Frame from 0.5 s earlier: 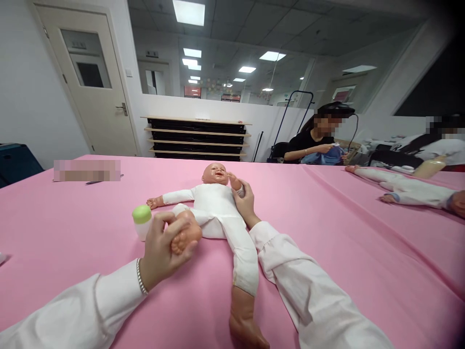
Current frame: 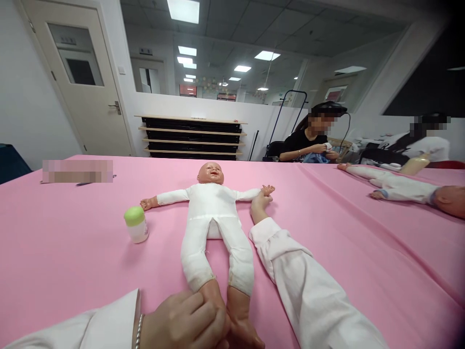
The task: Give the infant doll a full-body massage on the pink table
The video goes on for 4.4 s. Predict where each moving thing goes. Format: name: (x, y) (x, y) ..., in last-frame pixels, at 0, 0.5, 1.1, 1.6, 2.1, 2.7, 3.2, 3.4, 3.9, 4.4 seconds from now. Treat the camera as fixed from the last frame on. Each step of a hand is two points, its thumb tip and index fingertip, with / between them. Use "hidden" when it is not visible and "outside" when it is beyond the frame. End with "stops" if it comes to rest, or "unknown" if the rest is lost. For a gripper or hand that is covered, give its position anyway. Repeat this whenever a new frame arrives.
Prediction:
left hand: (229, 332)/(226, 317) (207, 281)/(205, 260) (187, 220)/(185, 210) (217, 311)/(217, 292) (229, 333)/(220, 331) (194, 279)/(190, 260) (182, 220)/(181, 211) (184, 226)/(183, 217) (218, 337)/(220, 318) (223, 328)/(212, 333)
right hand: (266, 189)/(267, 188) (238, 182)/(243, 173) (219, 191)/(216, 184) (263, 187)/(263, 185) unknown

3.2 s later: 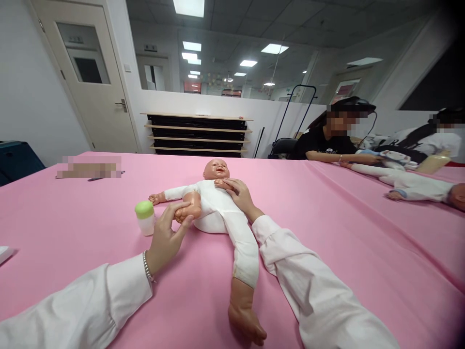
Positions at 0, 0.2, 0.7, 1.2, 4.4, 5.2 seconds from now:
left hand: (190, 214)/(189, 206) (192, 220)/(192, 211) (228, 323)/(229, 307) (231, 317)/(220, 321) unknown
right hand: (226, 187)/(221, 181) (227, 187)/(222, 180) (271, 185)/(272, 183) (273, 194)/(285, 190) (274, 197)/(264, 194) (274, 192)/(265, 191)

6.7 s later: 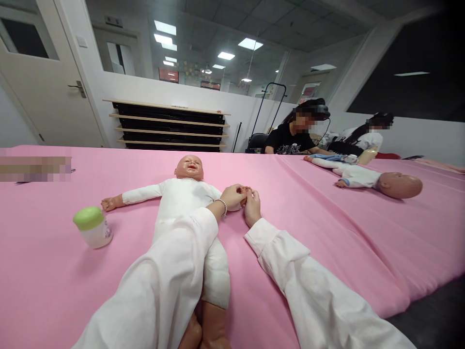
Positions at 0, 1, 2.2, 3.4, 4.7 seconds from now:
left hand: (245, 183)/(245, 181) (245, 185)/(244, 183) (215, 179)/(219, 173) (135, 196)/(127, 183) (122, 188)/(127, 184)
right hand: (248, 186)/(247, 191) (254, 185)/(246, 191) (251, 195)/(252, 189) (117, 172)/(114, 162) (121, 183)/(121, 185)

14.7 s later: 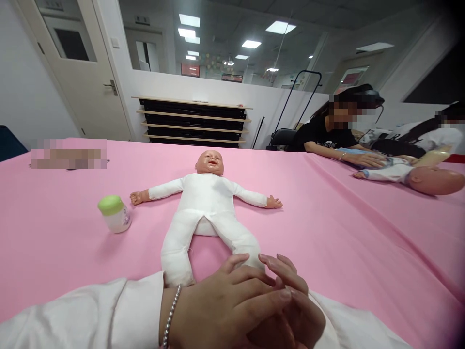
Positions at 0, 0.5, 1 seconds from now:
left hand: outside/(305, 301) outside/(294, 306) outside/(281, 304)
right hand: outside/(276, 288) (266, 308)/(255, 279) (259, 345)/(254, 274)

